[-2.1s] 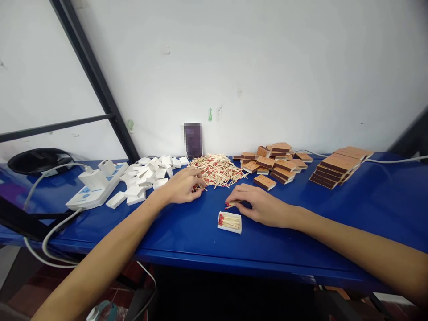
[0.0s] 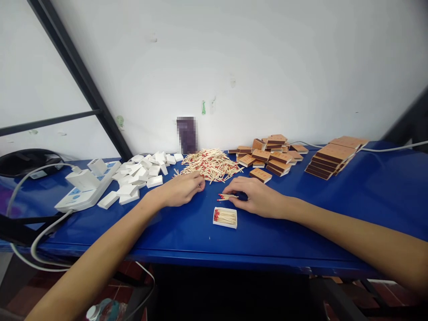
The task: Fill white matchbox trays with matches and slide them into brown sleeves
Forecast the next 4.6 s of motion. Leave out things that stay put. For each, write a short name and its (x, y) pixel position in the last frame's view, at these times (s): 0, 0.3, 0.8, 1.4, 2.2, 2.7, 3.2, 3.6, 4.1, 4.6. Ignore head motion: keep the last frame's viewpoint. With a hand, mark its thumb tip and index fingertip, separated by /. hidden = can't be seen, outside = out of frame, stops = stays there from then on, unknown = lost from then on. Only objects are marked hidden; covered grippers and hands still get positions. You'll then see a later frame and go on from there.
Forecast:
red-tipped match: hidden hidden hidden (224, 180) (231, 179) (226, 190) stops
red-tipped match: hidden hidden (211, 191) (211, 191) (211, 191) (211, 191) (216, 190) (207, 191) (223, 189) (223, 187)
left hand: (201, 188)/(200, 192) (210, 180)/(211, 184) (213, 173)/(210, 176) (225, 179)/(222, 181) (213, 184)/(214, 183) (209, 186)/(208, 189) (211, 189)/(208, 191) (211, 182)/(208, 185) (217, 189)/(217, 187) (212, 188)/(211, 190)
right hand: (228, 198)/(222, 198) (228, 198)/(222, 198) (227, 192)/(220, 186) (222, 185)/(223, 189) (225, 180)/(224, 183) (227, 188)/(222, 194) (229, 184)/(222, 186) (228, 188)/(222, 190) (229, 187)/(219, 183) (230, 187)/(226, 190)

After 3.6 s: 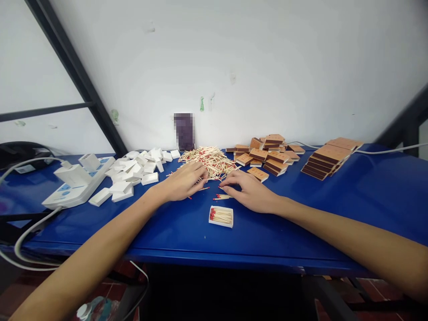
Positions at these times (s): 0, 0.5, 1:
red-tipped match: (203, 189) (219, 188) (219, 185)
left hand: (207, 181)/(204, 184) (213, 187)/(213, 186) (208, 186)/(207, 189)

